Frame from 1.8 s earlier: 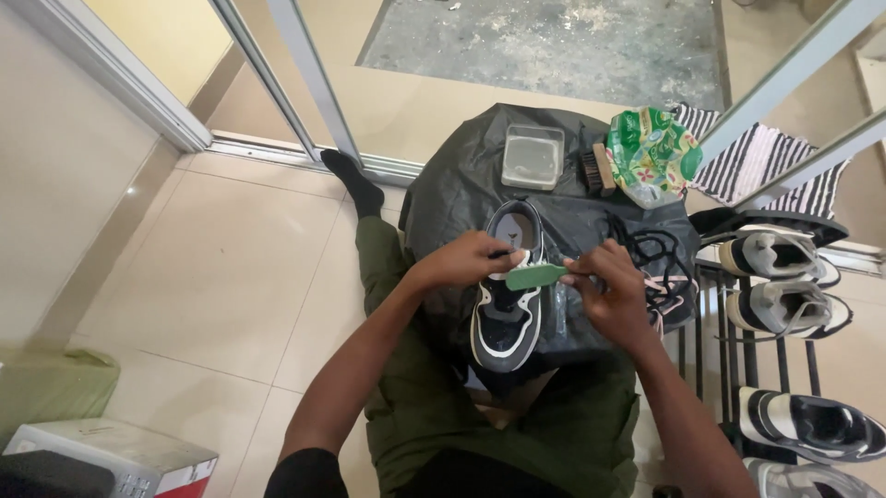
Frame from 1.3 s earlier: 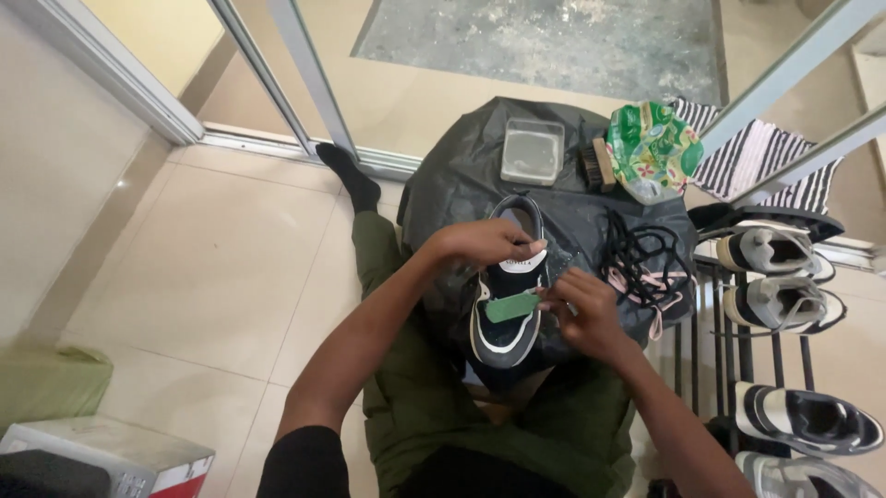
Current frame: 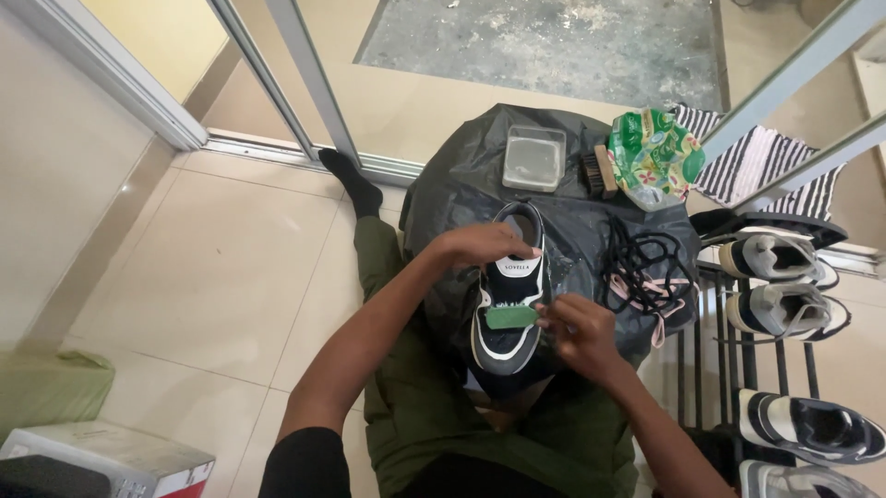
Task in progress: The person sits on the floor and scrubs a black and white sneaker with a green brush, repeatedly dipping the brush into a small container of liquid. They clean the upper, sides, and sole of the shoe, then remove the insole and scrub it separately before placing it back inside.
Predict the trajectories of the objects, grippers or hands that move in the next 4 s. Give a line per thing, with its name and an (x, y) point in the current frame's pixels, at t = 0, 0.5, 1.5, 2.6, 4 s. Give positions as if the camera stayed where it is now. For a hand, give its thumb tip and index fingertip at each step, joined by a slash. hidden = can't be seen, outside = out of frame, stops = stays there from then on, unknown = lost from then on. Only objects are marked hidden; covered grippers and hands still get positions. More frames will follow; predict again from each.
green scrub brush: (534, 317) (533, 310) (536, 293) (535, 324) (573, 298)
right hand: (545, 314)/(545, 325) (546, 308)/(543, 318) (545, 296)/(545, 307) (548, 325)/(544, 331) (577, 304)/(580, 313)

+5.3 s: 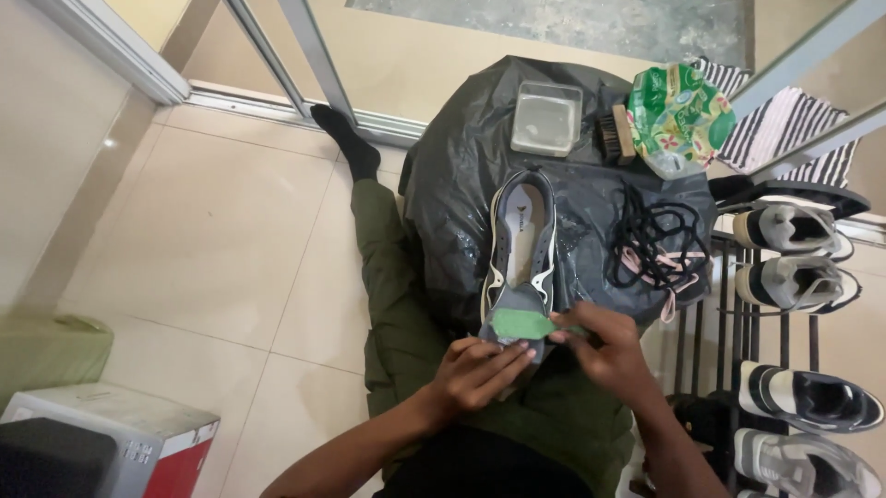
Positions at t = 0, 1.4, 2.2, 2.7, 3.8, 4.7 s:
green scrub brush: (550, 328) (570, 124) (571, 314) (553, 367) (554, 331) (540, 368)
left hand: (525, 358)/(530, 351) (509, 341)/(501, 328) (515, 344)/(504, 330) (520, 346)/(509, 329) (520, 350)/(509, 319) (524, 351)/(517, 316)
right hand: (555, 335)/(552, 322) (568, 130)/(573, 126) (579, 329)/(578, 313) (558, 392)/(561, 367) (545, 349)/(554, 333) (533, 390)/(542, 371)

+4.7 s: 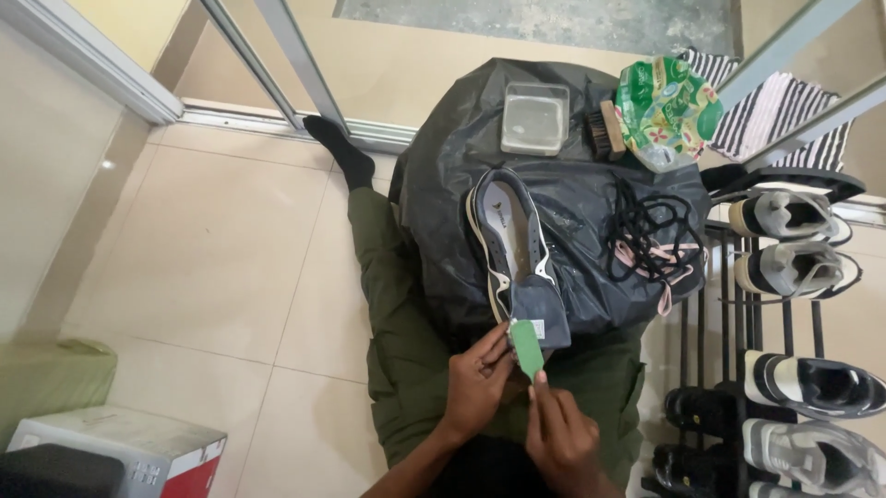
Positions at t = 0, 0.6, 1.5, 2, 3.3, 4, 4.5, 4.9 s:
green scrub brush: (534, 371) (548, 365) (567, 319) (571, 340) (581, 353) (594, 215) stops
left hand: (519, 354)/(510, 320) (521, 353)/(510, 316) (522, 350)/(512, 317) (524, 348)/(514, 317) (523, 350)/(510, 317) (518, 354)/(514, 323) (494, 313)/(491, 285) (505, 283)/(508, 250)
right hand: (529, 393)/(537, 374) (540, 388)/(547, 367) (554, 337)/(561, 324) (561, 362)/(568, 349) (568, 376)/(571, 371) (597, 218)/(598, 219) (568, 300)/(562, 270) (541, 263)/(531, 257)

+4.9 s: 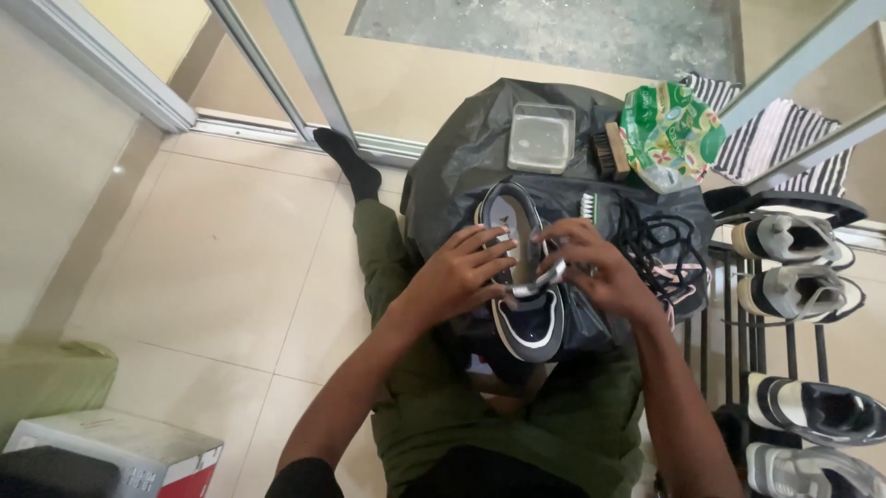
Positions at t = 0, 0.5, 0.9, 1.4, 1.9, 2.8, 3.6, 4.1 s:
left hand: (511, 294)/(515, 261) (517, 283)/(498, 264) (516, 279)/(493, 266) (518, 275)/(498, 273) (518, 266)/(501, 249) (510, 279)/(510, 259) (521, 240)/(525, 230) (509, 198)/(516, 194)
right hand: (548, 273)/(538, 268) (536, 264)/(539, 250) (535, 267)/(545, 262) (530, 272)/(544, 266) (533, 260)/(547, 264) (518, 305)/(534, 285) (504, 306)/(522, 298) (544, 267)/(552, 260)

